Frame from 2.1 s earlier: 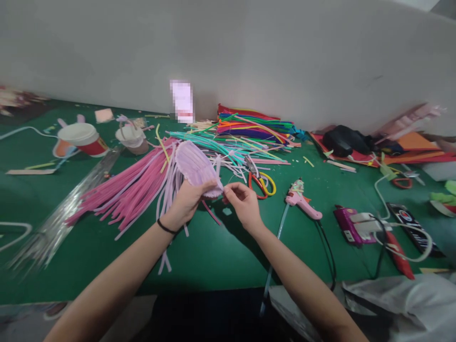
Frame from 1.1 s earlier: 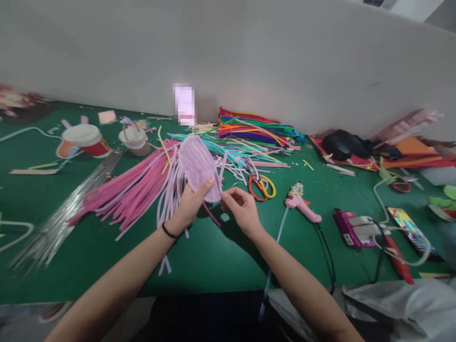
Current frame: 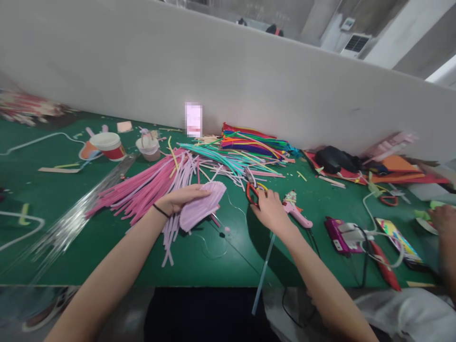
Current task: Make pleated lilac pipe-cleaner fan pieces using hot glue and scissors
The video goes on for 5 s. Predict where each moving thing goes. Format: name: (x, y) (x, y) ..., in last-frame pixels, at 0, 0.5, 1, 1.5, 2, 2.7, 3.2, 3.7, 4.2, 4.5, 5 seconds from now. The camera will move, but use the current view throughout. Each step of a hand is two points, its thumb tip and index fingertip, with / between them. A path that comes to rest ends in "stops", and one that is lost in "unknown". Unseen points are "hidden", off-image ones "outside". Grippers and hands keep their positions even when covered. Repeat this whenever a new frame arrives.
pleated lilac pipe-cleaner fan piece: (202, 206) (192, 192) (195, 200) (194, 195) (205, 191) (227, 182) stops
scissors with red and yellow handles: (255, 190) (262, 184) (273, 189) (233, 244) (225, 232) (233, 219) (227, 221) (230, 218) (230, 218) (232, 214) (237, 213)
left hand: (214, 195)/(218, 198) (197, 172)/(210, 177) (204, 182)/(216, 191) (199, 171)/(210, 180) unknown
right hand: (253, 204)/(255, 193) (256, 186)/(256, 184) (266, 186)/(264, 186) (220, 267)/(231, 233) (208, 253)/(224, 221) (214, 232)/(231, 207) (206, 239)/(226, 209) (210, 229)/(228, 209) (211, 224)/(227, 213) (213, 219)/(230, 213) (217, 214)/(236, 205)

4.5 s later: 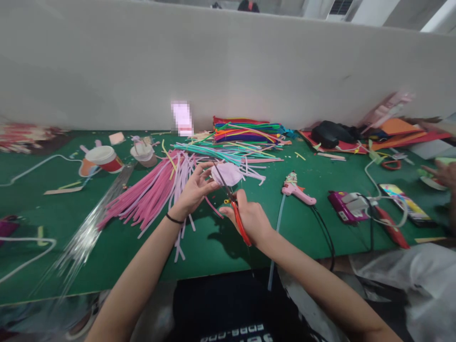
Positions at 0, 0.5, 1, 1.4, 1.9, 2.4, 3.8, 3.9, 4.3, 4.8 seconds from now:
pleated lilac pipe-cleaner fan piece: (227, 174) (227, 174) (229, 181) (226, 180) (218, 177) (221, 178) (237, 201) (238, 201) (225, 181) (212, 176)
scissors with red and yellow handles: (232, 202) (237, 200) (253, 202) (256, 203) (261, 202) (258, 206) stops
left hand: (219, 184)/(216, 167) (219, 178)/(222, 176) (216, 181)/(215, 189) (209, 181)/(208, 189) (201, 175)/(199, 182) (203, 178)/(200, 182) (208, 178)/(209, 180) (208, 178)/(209, 180) (211, 170)/(217, 154) (224, 172)/(216, 173)
right hand: (216, 210)/(232, 202) (220, 205)/(237, 194) (245, 199)/(257, 196) (245, 199)/(259, 197) (262, 201)/(267, 197) (241, 184)/(242, 183) (228, 207)/(217, 191) (229, 208)/(219, 193) (240, 182)/(240, 181) (235, 163)/(231, 160)

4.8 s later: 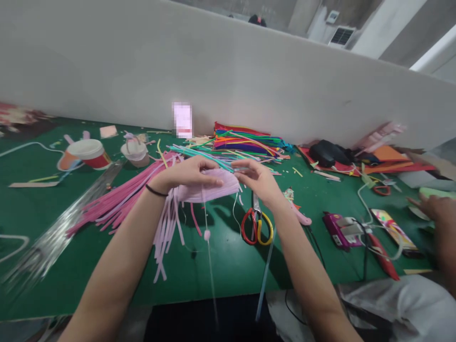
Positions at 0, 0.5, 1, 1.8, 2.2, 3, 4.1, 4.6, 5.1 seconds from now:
pleated lilac pipe-cleaner fan piece: (209, 188) (204, 192) (219, 169) (219, 165) (219, 168) (223, 187) (234, 211) (237, 220) (238, 219)
left hand: (222, 184)/(213, 184) (225, 176)/(215, 184) (210, 156)/(208, 169) (197, 168)/(195, 171) (195, 169)/(191, 175) (211, 181)/(209, 181) (221, 196)/(216, 199) (224, 199)/(218, 203) (227, 207)/(222, 211)
right hand: (235, 177)/(231, 172) (231, 184)/(229, 189) (242, 177)/(238, 181) (240, 179)/(234, 181) (242, 180)/(235, 184) (231, 188)/(228, 185) (227, 193)/(225, 194) (223, 198)/(223, 203) (225, 196)/(226, 201)

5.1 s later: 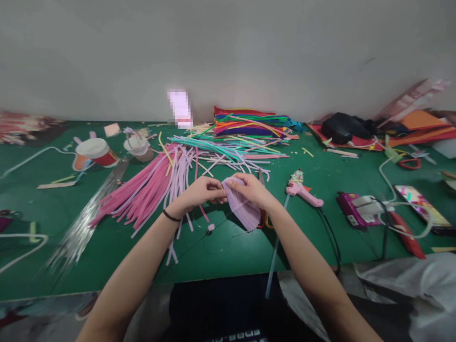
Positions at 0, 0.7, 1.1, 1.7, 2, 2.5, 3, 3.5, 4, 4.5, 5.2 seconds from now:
pleated lilac pipe-cleaner fan piece: (242, 204) (242, 207) (239, 203) (239, 203) (238, 201) (236, 195) (228, 181) (224, 171) (219, 180) stops
left hand: (230, 193)/(226, 198) (232, 202)/(227, 207) (230, 200)/(225, 203) (228, 202)/(227, 199) (230, 199)/(224, 201) (225, 185)/(222, 188) (216, 173)/(213, 176) (218, 173)/(217, 170) (194, 167)/(195, 170) (185, 182)/(176, 183) (205, 175)/(205, 181)
right hand: (227, 183)/(229, 188) (224, 186)/(225, 191) (226, 196)/(227, 193) (227, 194)/(225, 191) (225, 194)/(223, 189) (228, 197)/(227, 192) (230, 186)/(229, 185) (239, 171)/(235, 173) (242, 177)/(236, 174) (244, 212)/(247, 205) (234, 193)/(232, 184)

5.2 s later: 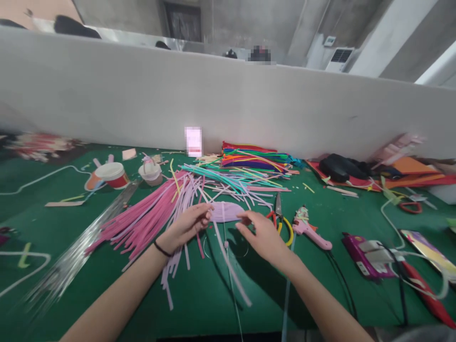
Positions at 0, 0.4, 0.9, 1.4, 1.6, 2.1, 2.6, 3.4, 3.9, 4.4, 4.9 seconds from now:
single lilac pipe cleaner: (222, 247) (227, 252) (289, 221) (303, 212) (303, 217) (248, 211) (246, 227) stops
left hand: (213, 206)/(211, 211) (218, 209)/(220, 218) (233, 226)/(225, 233) (225, 216)/(223, 227) (202, 228)/(195, 234) (182, 192)/(180, 193) (186, 190)/(178, 192) (176, 181)/(174, 185) (188, 189)/(183, 190) (189, 186)/(186, 186) (190, 186)/(189, 187)
right hand: (239, 226)/(237, 217) (227, 233)/(220, 230) (265, 203)/(261, 199) (285, 198)/(281, 195) (279, 200)/(274, 195) (254, 217)/(243, 204) (247, 213)/(239, 211) (244, 216)/(237, 213) (242, 216)/(236, 215) stops

